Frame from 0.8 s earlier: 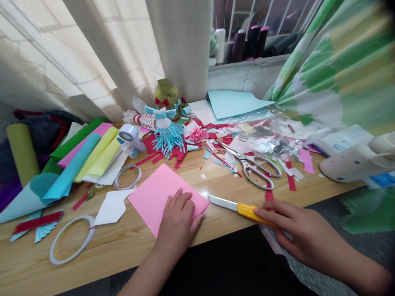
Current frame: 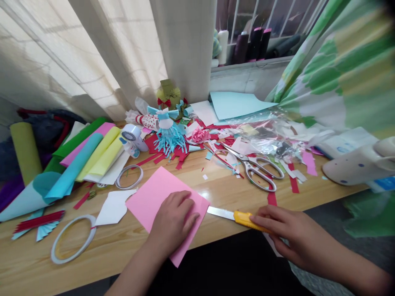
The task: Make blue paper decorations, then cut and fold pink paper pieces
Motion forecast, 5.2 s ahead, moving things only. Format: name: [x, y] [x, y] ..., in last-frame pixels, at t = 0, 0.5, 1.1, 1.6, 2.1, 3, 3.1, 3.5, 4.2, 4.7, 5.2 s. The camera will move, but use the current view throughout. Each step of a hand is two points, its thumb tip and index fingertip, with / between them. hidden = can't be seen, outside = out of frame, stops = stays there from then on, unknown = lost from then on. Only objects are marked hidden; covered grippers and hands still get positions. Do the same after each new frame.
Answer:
yellow utility knife: [242, 218] [230, 211] [222, 207] [218, 203] [216, 201] [207, 194] [207, 193] [210, 193] [201, 187] [190, 179] [180, 172]
left hand: [195, 212]/[193, 206] [195, 218]/[187, 188] [197, 219]/[187, 188] [199, 224]/[188, 188] [198, 226]/[183, 185] [191, 215]/[178, 180] [185, 210]/[173, 176] [183, 208]/[171, 173] [183, 209]/[171, 174] stops
right hand: [277, 232]/[248, 219] [263, 226]/[238, 213] [248, 220]/[229, 207] [241, 215]/[225, 203] [237, 215]/[223, 202] [225, 206]/[212, 195] [226, 206]/[213, 195] [230, 205]/[216, 194] [217, 198]/[207, 187] [204, 188]/[196, 180] [191, 181]/[185, 173]

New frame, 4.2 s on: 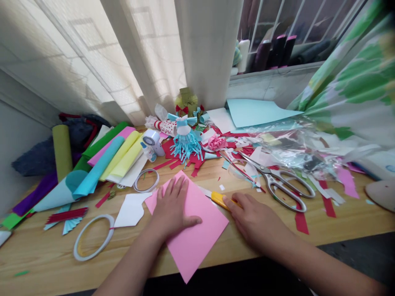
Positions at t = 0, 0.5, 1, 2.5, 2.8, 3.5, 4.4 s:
yellow utility knife: [218, 198] [207, 189] [197, 180] [278, 170] stops
pink paper sheet: [186, 224] [186, 223] [187, 224] [202, 218] [203, 211] [205, 208] [203, 195]
left hand: [198, 220]/[186, 180] [198, 221]/[186, 181] [198, 222]/[187, 181] [209, 200]/[196, 185] [208, 195]/[197, 184] [205, 194]/[200, 181] [192, 176]/[190, 186]
right hand: [236, 212]/[224, 198] [221, 199]/[212, 189] [208, 190]/[201, 181] unknown

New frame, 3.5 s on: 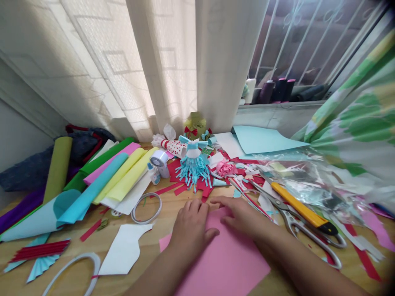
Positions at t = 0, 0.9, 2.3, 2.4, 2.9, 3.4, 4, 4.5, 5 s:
pink paper sheet: [217, 252] [219, 237] [215, 190] [215, 189] [201, 236] [213, 245] [207, 234] [208, 224] [205, 213]
left hand: [216, 232]/[210, 213] [203, 209]/[199, 220] [175, 214]/[177, 176] [182, 228]/[180, 179] [194, 210]/[194, 193] [199, 212]/[197, 195] [187, 197]/[185, 203] [187, 198]/[189, 188] [190, 196]/[194, 191]
right hand: [228, 217]/[210, 202] [225, 194]/[218, 192] [246, 172]/[251, 172] [246, 176]/[253, 177] [226, 204]/[237, 212] [230, 202]/[242, 211] [226, 199]/[211, 179] [217, 190]/[211, 192] [219, 192]/[215, 194]

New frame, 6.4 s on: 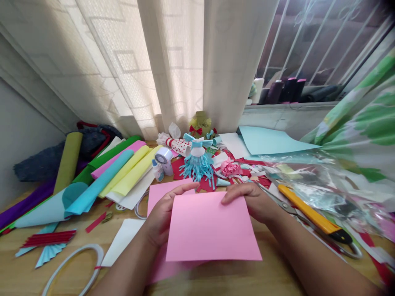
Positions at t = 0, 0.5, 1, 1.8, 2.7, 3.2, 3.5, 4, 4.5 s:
pink paper sheet: [211, 225] [213, 208] [208, 194] [206, 190] [206, 188] [205, 189] [204, 190] [207, 182] [206, 185]
left hand: [192, 194]/[197, 183] [197, 210]/[188, 179] [195, 197]/[186, 175] [200, 203]/[199, 206] [198, 200]/[197, 203] [199, 202]/[194, 207] [195, 202]/[190, 205] [200, 200]/[201, 209] [202, 202]/[201, 209]
right hand: [228, 199]/[225, 204] [228, 192]/[226, 194] [235, 174]/[224, 170] [221, 200]/[221, 203] [217, 201]/[225, 205] [218, 202]/[222, 205] [217, 204]/[220, 205] [214, 200]/[214, 203] [212, 204]/[215, 208]

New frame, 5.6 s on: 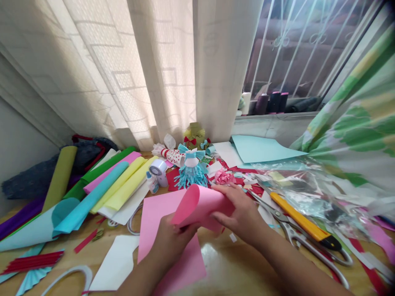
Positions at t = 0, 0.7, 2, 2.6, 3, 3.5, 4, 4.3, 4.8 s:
pink paper sheet: [202, 206] [203, 210] [207, 213] [205, 213] [212, 225] [201, 222] [203, 215] [207, 216] [191, 207]
left hand: [199, 222]/[197, 228] [197, 224]/[195, 236] [198, 227]/[196, 234] [192, 215]/[191, 207] [201, 234]/[211, 223] [190, 228]/[203, 231] [173, 210]/[176, 214] [159, 196]/[159, 200] [179, 203]/[180, 202]
right hand: [215, 212]/[211, 190] [219, 214]/[218, 214] [222, 203]/[227, 204] [221, 203]/[226, 205] [216, 226]/[218, 238] [213, 223]/[214, 235] [228, 206]/[228, 213] [233, 203]/[234, 209] [220, 199]/[225, 204]

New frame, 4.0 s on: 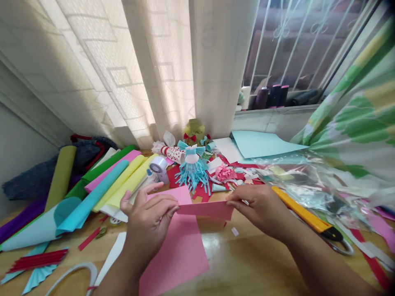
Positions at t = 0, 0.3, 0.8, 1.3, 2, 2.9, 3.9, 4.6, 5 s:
pink paper sheet: [205, 210] [208, 211] [193, 202] [197, 215] [211, 231] [214, 258] [213, 260] [211, 235] [213, 237]
left hand: [175, 206]/[178, 209] [159, 192]/[160, 196] [180, 199]/[181, 198] [186, 201]/[183, 189] [192, 210]/[187, 227] [207, 228]/[201, 247] [215, 232]/[216, 256] [195, 210]/[201, 219] [198, 212]/[204, 217]
right hand: [229, 201]/[229, 207] [234, 197]/[235, 203] [221, 193]/[226, 198] [216, 193]/[219, 202] [221, 199]/[220, 182] [215, 213]/[218, 222] [214, 213]/[211, 216] [216, 200]/[222, 204] [220, 192]/[224, 204]

